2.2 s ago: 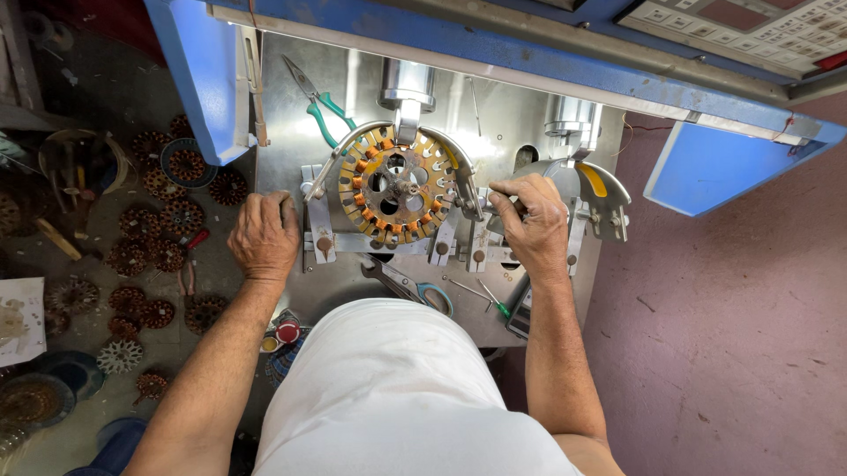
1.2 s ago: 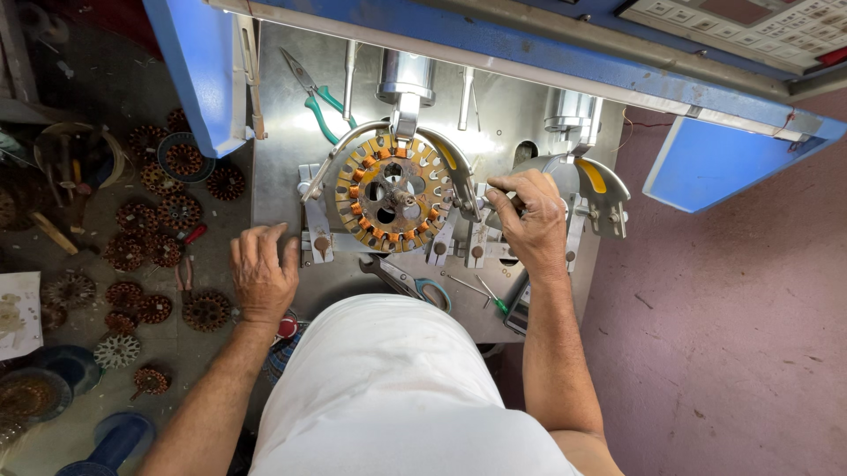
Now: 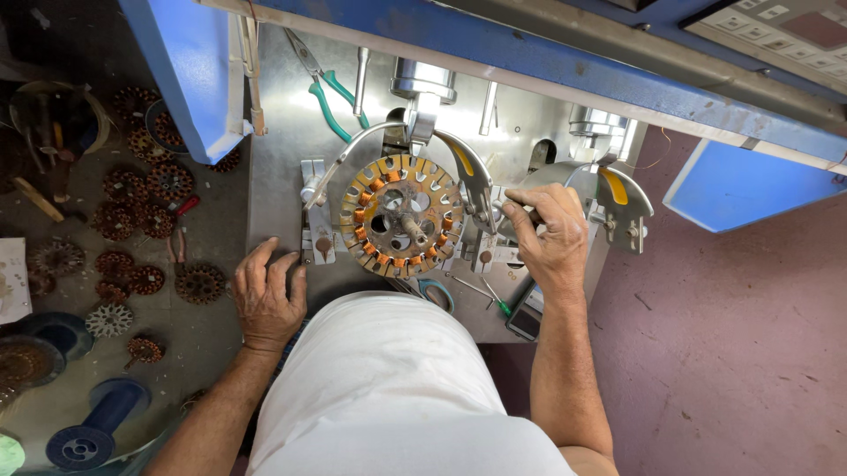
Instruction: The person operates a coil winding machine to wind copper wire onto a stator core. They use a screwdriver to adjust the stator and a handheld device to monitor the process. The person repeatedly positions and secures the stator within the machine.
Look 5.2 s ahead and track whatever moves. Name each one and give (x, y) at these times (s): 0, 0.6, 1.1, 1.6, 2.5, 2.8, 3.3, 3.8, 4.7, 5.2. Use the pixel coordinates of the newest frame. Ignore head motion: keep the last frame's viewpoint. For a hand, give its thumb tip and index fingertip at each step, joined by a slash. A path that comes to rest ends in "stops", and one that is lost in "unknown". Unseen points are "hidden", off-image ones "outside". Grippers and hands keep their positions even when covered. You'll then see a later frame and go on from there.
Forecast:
round stator core with copper coils: (401, 217) (401, 217) (390, 197) (396, 184) (405, 177) (402, 181) (402, 180) (405, 184) (398, 178) (405, 205)
left hand: (302, 271)/(293, 256) (312, 267)/(302, 256) (366, 228)/(355, 175) (363, 198)/(369, 154) (379, 206)/(381, 174) (376, 207)/(386, 177) (382, 212)/(386, 176) (375, 211)/(372, 176) (377, 202)/(384, 167) (380, 206)/(386, 169)
right hand: (504, 205)/(508, 196) (490, 208)/(494, 199) (421, 190)/(411, 164) (412, 209)/(405, 182) (434, 183)/(418, 151) (426, 185)/(405, 151) (419, 179)/(416, 154) (428, 188)/(413, 162) (421, 168)/(420, 146) (413, 165)/(424, 165)

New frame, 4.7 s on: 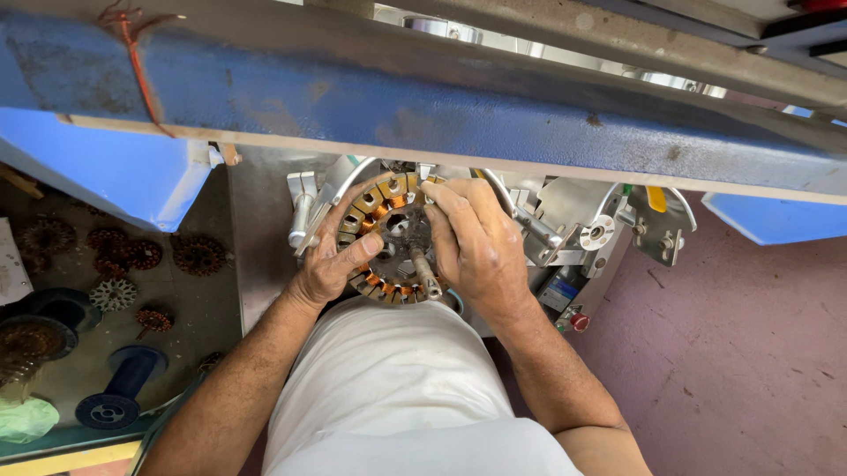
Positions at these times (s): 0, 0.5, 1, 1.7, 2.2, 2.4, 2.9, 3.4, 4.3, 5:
round stator core with copper coils: (402, 238) (411, 251) (422, 240) (413, 235) (413, 231) (416, 229) (413, 226) (414, 227) (403, 231) (407, 230)
green-handled screwdriver: hidden hidden (524, 350) (508, 301) hidden hidden hidden hidden hidden hidden
left hand: (378, 242)/(386, 182) (382, 242)/(389, 186) (382, 236)/(405, 181) (374, 229)/(390, 174) (374, 223)/(395, 180) (376, 220)/(391, 175) (373, 222)/(391, 169) (377, 224)/(399, 176) (372, 226)/(400, 180) (366, 230)/(379, 169)
right hand: (431, 207)/(429, 186) (421, 202)/(433, 201) (455, 200)/(464, 198) (501, 288)/(508, 285) (468, 267)/(470, 232) (457, 246)/(455, 212) (450, 248)/(447, 213) (465, 229)/(451, 214) (436, 198)/(453, 213) (475, 263)/(468, 233)

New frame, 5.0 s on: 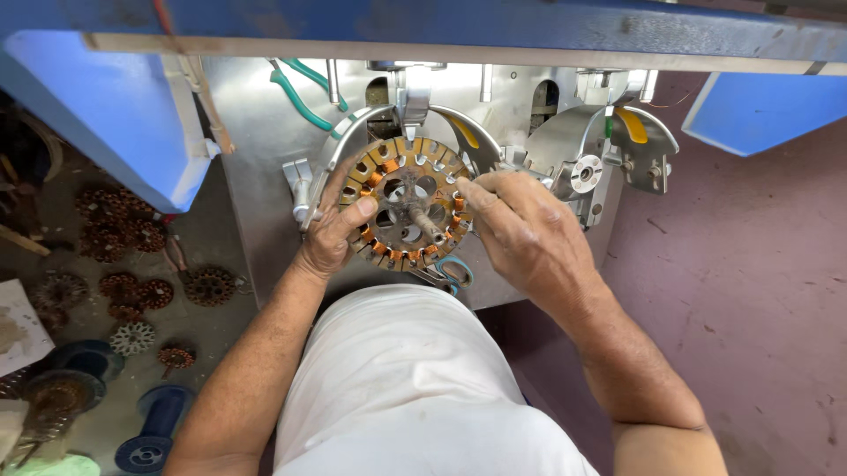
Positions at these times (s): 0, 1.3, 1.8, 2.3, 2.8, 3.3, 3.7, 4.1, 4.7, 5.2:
round stator core with copper coils: (408, 204) (400, 205) (396, 206) stops
green-handled screwdriver: hidden hidden hidden hidden hidden (515, 194) (491, 142) (484, 154) (486, 167) (478, 174)
left hand: (368, 206)/(372, 153) (369, 211)/(377, 162) (368, 215)/(377, 165) (365, 219)/(373, 156) (361, 214)/(364, 152) (360, 215)/(370, 175) (364, 220)/(372, 180) stops
right hand: (475, 209)/(462, 178) (447, 208)/(442, 191) (441, 208)/(440, 204) (440, 201)/(438, 198) (465, 204)/(457, 183) (466, 210)/(472, 173) (444, 156)/(465, 134) (438, 161)/(467, 149) (439, 169)/(473, 160) (431, 170)/(463, 164)

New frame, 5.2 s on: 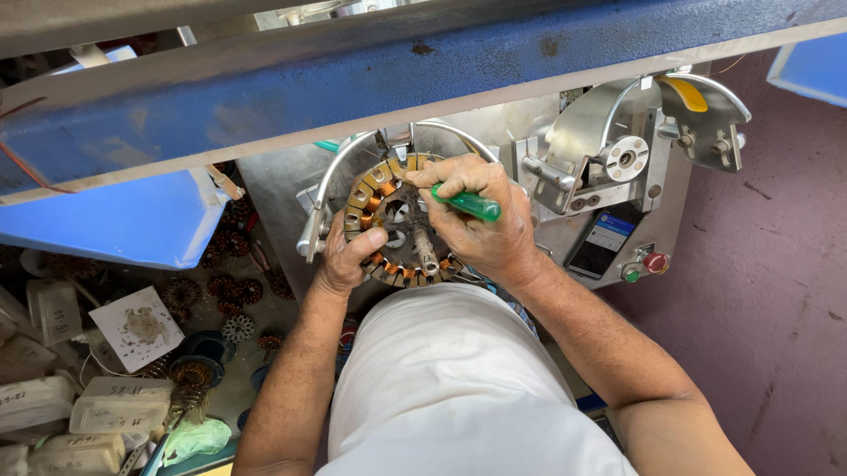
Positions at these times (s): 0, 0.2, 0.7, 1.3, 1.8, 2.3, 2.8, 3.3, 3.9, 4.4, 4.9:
green-handled screwdriver: (453, 200) (441, 208) (452, 222) (454, 235) stops
left hand: (377, 237)/(393, 195) (374, 235)/(389, 186) (377, 233)/(387, 176) (384, 230)/(397, 176) (382, 229)/(397, 178) (381, 229)/(396, 177) stops
right hand: (422, 190)/(448, 184) (411, 198)/(432, 184) (419, 208)/(434, 200) (420, 219)/(433, 210) (420, 224)/(426, 215) (425, 223)/(431, 216) stops

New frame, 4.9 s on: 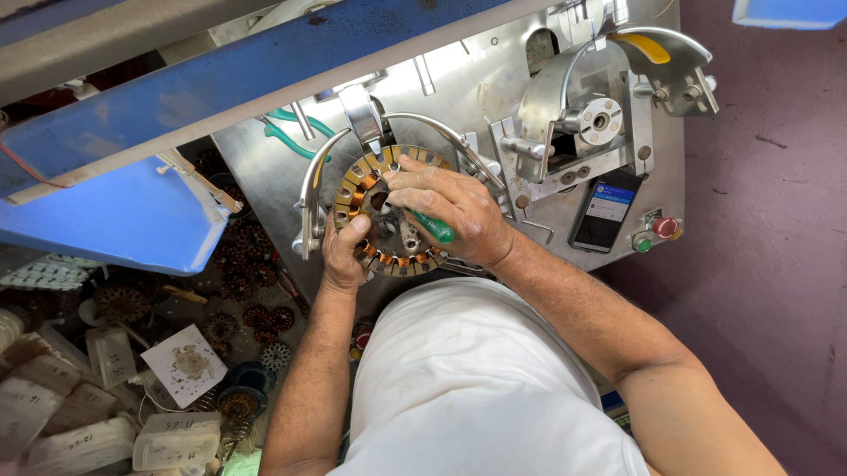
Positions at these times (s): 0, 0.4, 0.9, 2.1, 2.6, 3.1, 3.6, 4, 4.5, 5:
green-handled screwdriver: (421, 218) (427, 222) (427, 222) (417, 218) (422, 192) (384, 175) (361, 152) (396, 162) (424, 215) (429, 220)
right hand: (396, 210)/(393, 194) (397, 210)/(398, 197) (397, 209)/(399, 194) (393, 205)/(392, 193) (397, 192)/(393, 173) (368, 185)/(368, 171) (363, 166)/(359, 154) (375, 174)/(378, 160) (397, 208)/(399, 197) (398, 208)/(403, 199)

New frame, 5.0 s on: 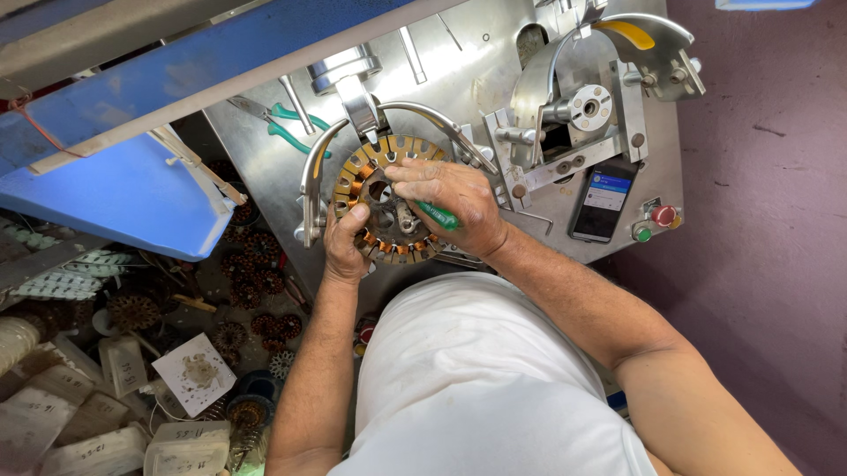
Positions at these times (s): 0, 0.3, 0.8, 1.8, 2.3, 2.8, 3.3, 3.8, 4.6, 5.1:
green-handled screwdriver: (426, 208) (415, 208) (428, 210) (419, 214) (421, 214) (425, 204) (412, 206) (447, 211) (512, 265) (477, 231)
left hand: (360, 211)/(365, 171) (358, 212)/(364, 170) (360, 213)/(369, 172) (360, 209)/(369, 169) (360, 211)/(369, 171) (362, 211)/(377, 175) (361, 211)/(366, 164) (361, 216)/(359, 165) (348, 244)/(336, 182) (368, 296)/(357, 290)
right hand: (396, 198)/(399, 187) (393, 193)/(394, 186) (400, 198)/(404, 189) (397, 201)/(399, 192) (395, 207)/(399, 193) (396, 190)/(399, 182) (388, 200)/(387, 189) (402, 193)/(407, 189) (476, 244)/(484, 245) (516, 235)/(515, 228)

